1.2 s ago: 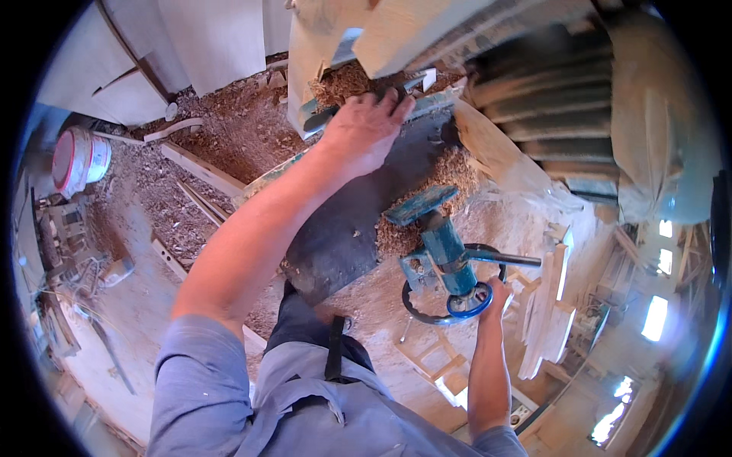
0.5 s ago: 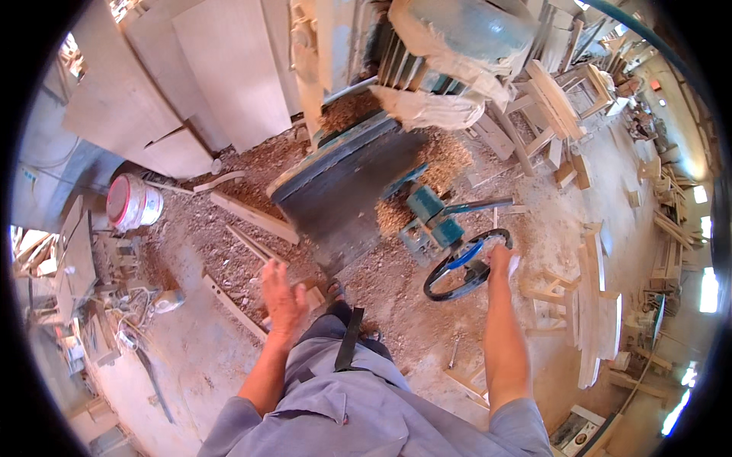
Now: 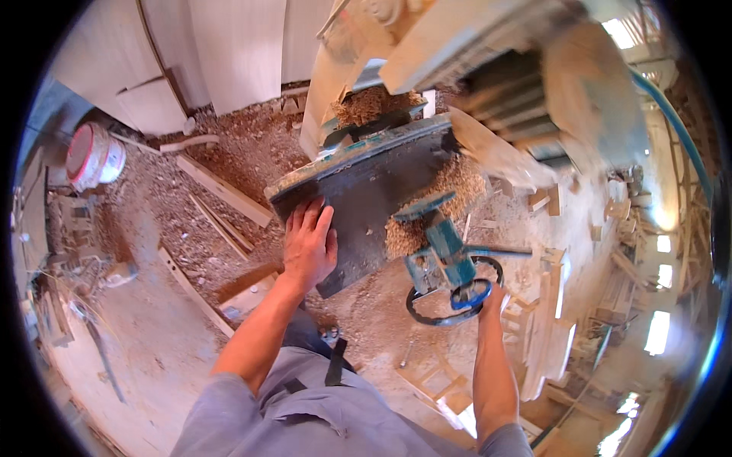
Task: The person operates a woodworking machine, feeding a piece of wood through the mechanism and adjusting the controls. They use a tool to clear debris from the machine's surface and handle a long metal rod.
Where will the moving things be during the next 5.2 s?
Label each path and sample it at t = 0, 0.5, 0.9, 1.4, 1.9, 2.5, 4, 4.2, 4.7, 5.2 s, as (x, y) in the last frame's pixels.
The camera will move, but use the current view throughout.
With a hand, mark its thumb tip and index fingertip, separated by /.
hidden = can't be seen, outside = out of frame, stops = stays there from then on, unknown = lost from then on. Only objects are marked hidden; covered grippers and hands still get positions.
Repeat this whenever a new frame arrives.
left hand: (326, 234)/(328, 211) (322, 243)/(326, 229) (322, 245)/(326, 228) (375, 223)/(378, 190) (381, 239)/(381, 218) (371, 238)/(374, 218) (369, 236)/(369, 221) (368, 231)/(359, 218) (367, 217)/(369, 196) (405, 263)/(410, 250)
right hand: (489, 280)/(487, 278) (494, 295)/(492, 299) (495, 291)/(493, 295) (487, 288)/(484, 291) (524, 253)/(525, 250) (478, 152)/(486, 140) (465, 179)/(466, 175) (443, 171)/(442, 166) (468, 306)/(470, 301) (332, 383)/(328, 380)

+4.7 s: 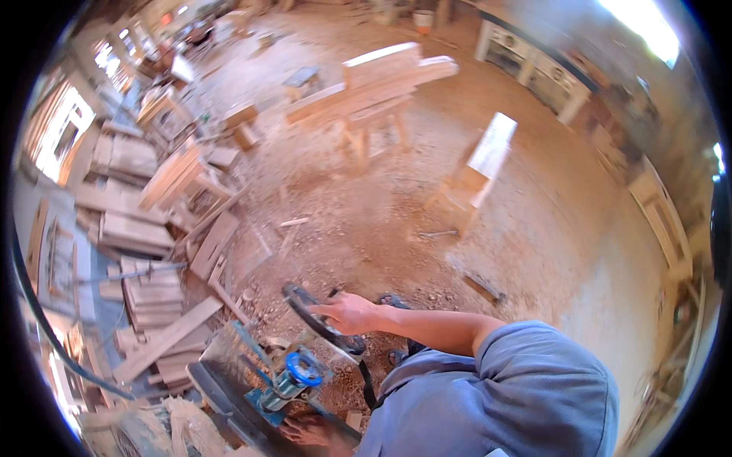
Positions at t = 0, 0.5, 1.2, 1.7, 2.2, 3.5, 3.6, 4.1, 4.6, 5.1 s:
left hand: (298, 418)/(284, 420) (317, 386)/(305, 386) (414, 319)/(413, 320) (420, 327)/(422, 330) (448, 209)/(451, 213) (526, 127)/(522, 130) (532, 121)/(527, 122) (551, 108)/(544, 108) (542, 106)/(536, 109) (527, 74)/(523, 76)
right hand: (330, 319)/(326, 315) (472, 346)/(472, 346) (505, 340)/(503, 340) (536, 319)/(534, 324) (553, 276)/(552, 275) (587, 200)/(584, 205) (587, 199)/(585, 204) (594, 160)/(593, 163) (585, 112)/(583, 113) (579, 78)/(577, 78)

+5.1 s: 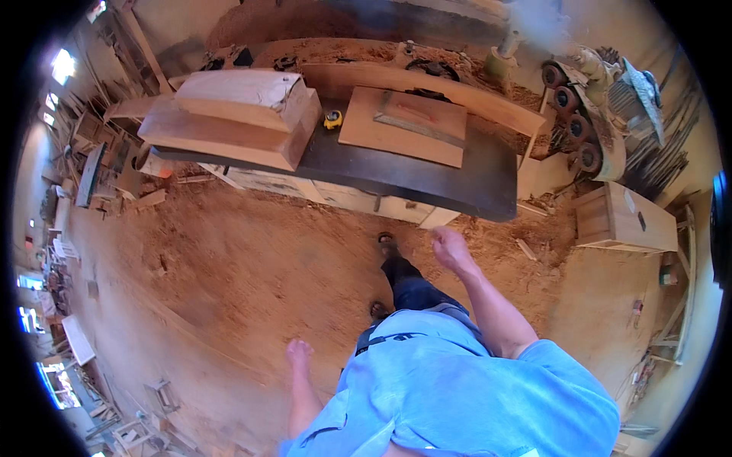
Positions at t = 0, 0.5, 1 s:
left hand: (300, 341)/(298, 337) (322, 339)/(319, 338) (348, 307)/(342, 309)
right hand: (438, 240)/(434, 233) (420, 128)/(412, 113) (413, 129)/(410, 123)

